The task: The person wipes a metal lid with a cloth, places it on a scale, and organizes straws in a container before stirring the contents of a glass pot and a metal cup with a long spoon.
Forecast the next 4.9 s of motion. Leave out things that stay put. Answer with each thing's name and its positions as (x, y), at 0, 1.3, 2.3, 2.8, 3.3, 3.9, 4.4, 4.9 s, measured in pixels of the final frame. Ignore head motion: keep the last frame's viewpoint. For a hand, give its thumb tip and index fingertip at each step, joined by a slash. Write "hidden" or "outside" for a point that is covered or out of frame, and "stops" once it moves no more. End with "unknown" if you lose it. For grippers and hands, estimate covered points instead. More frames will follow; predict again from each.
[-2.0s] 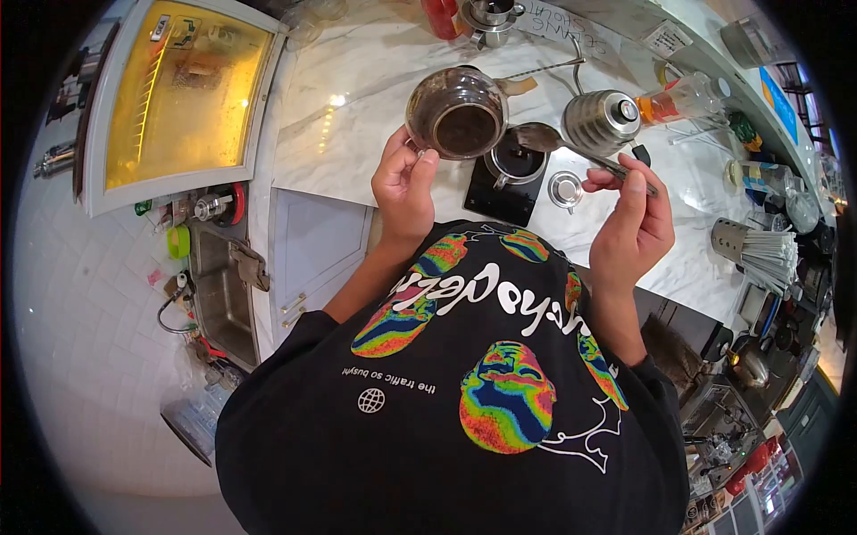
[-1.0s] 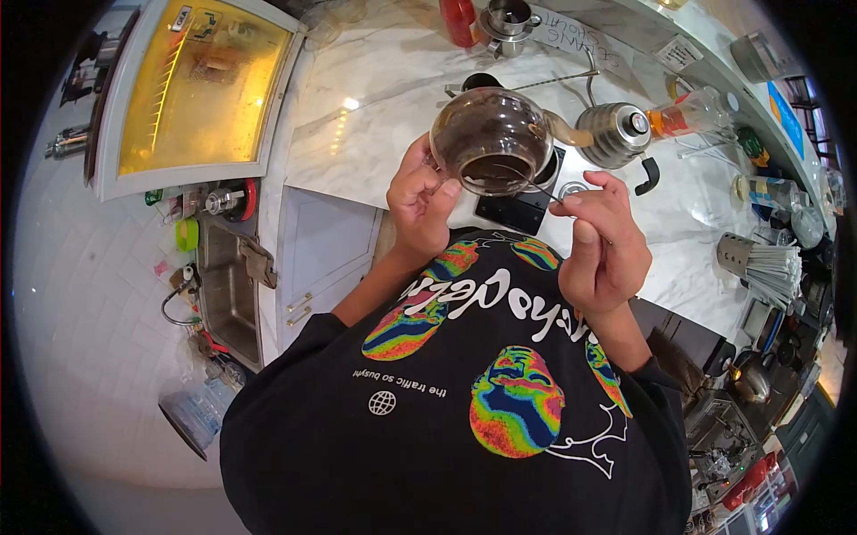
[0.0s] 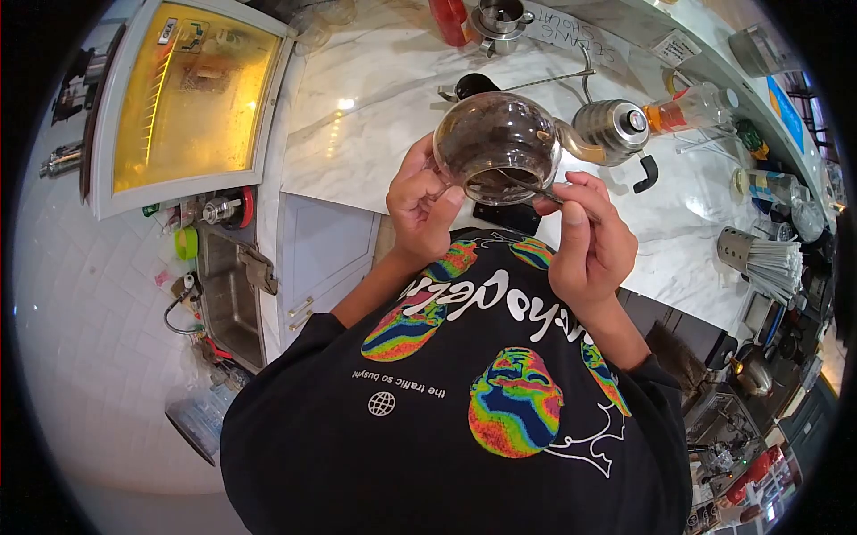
glass pot of coffee grounds: (497, 147) (471, 127) (460, 148) (424, 163) (433, 160) stops
short metal spoon: (533, 189) (581, 173) (462, 144) (422, 139) (437, 136) stops
long twisted bar spoon: (544, 80) (544, 80) (544, 80) (544, 80) (544, 80) (547, 109) (602, 252) (549, 251)
left hand: (458, 188)/(446, 204) (448, 165)/(440, 186) (429, 175)/(439, 186) (406, 180)/(411, 192) (418, 173)/(424, 184) (417, 181)/(409, 180) (398, 180)/(388, 165) (397, 180)/(388, 159)
right hand: (563, 201)/(555, 190) (621, 197)/(613, 181) (541, 178)/(549, 154) (598, 147)/(594, 136) (550, 72)/(560, 67) (590, 110)/(573, 108) (644, 323)/(633, 292) (561, 297)/(557, 272)

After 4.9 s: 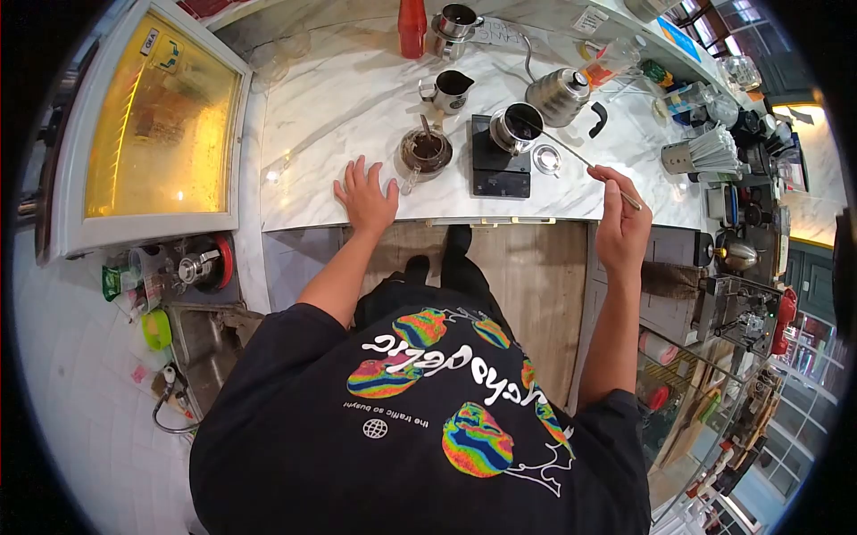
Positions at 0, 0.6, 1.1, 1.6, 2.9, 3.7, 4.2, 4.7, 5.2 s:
long twisted bar spoon: (583, 159) (573, 147) (570, 152) (567, 150) (570, 155) (570, 156) (569, 151) (578, 158) (569, 160)
right hand: (610, 180)/(596, 169) (604, 166)/(590, 158) (595, 168)/(587, 160) (585, 163)/(576, 157) (591, 173)/(583, 165) (594, 174)/(583, 167) (596, 169)/(583, 161) (605, 179)/(591, 172) (595, 181)/(581, 173)

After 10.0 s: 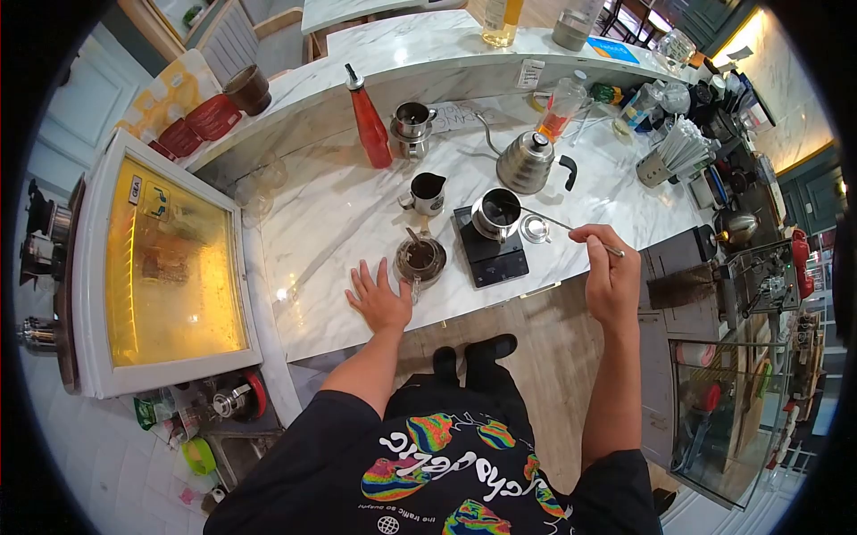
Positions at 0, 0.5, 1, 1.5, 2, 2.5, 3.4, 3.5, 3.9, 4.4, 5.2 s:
long twisted bar spoon: (562, 226) (554, 221) (559, 216) (553, 220) (555, 214) (550, 219) (552, 221) (551, 217) (554, 215) (555, 222) (547, 216)

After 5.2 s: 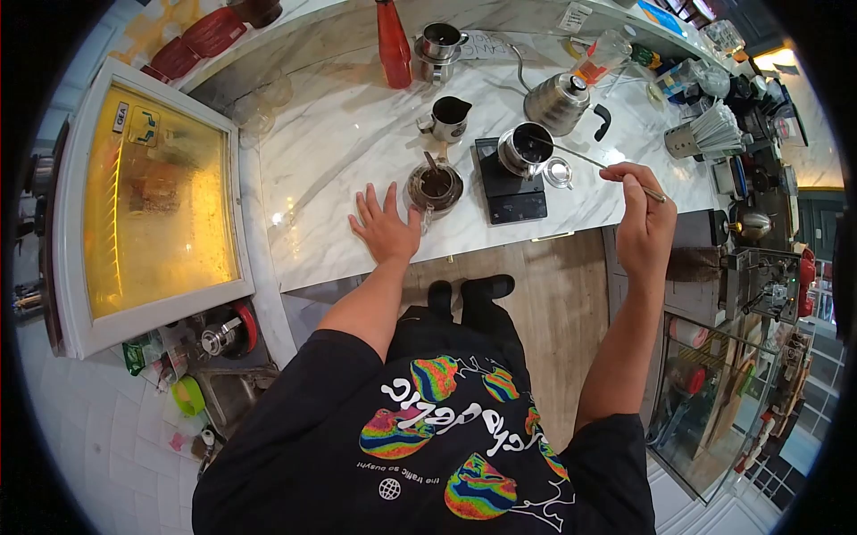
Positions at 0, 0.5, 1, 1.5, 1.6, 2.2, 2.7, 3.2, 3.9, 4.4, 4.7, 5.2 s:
long twisted bar spoon: (593, 162) (603, 166) (594, 165) (604, 159) (610, 155) (624, 143) (626, 131) (629, 138) (629, 134) (631, 124) stops
right hand: (632, 179)/(612, 174) (638, 180)/(620, 175) (628, 175)/(611, 174) (637, 171)/(620, 169) (644, 170)/(628, 166) (652, 151)/(642, 151) (653, 139)/(644, 136) (651, 141)/(644, 140) (648, 137)/(643, 137) (649, 125)/(644, 127) stops

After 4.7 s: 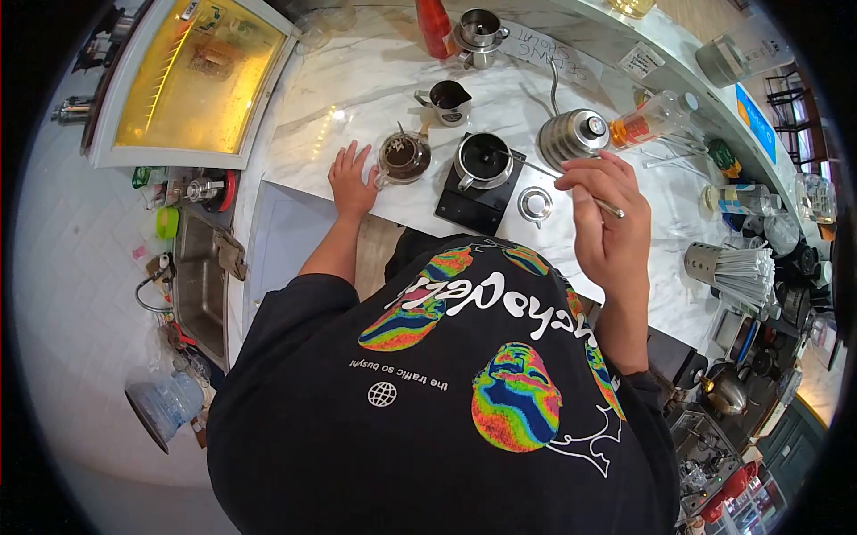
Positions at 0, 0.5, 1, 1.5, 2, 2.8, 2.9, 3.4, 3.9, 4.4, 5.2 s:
long twisted bar spoon: (552, 175) (549, 176) (545, 183) (548, 180) (564, 182) (586, 168) (585, 161) (610, 131) (541, 79) (497, 90) (502, 91)
left hand: (375, 169)/(369, 147) (375, 169)/(369, 147) (375, 169)/(369, 147) (375, 169)/(369, 147) (375, 169)/(369, 148) (376, 168)/(371, 147) (376, 168)/(371, 146) (376, 168)/(372, 145) (375, 167)/(371, 146) (372, 166)/(368, 148) (379, 204)/(376, 186)
right hand: (578, 189)/(568, 188) (581, 196)/(571, 191) (571, 202)/(563, 197) (573, 198)/(565, 193) (588, 198)/(580, 194) (622, 202)/(608, 191) (630, 195)/(612, 189) (682, 163)/(655, 151) (591, 82)/(568, 86) (522, 82)/(512, 87) (584, 161)/(576, 153)

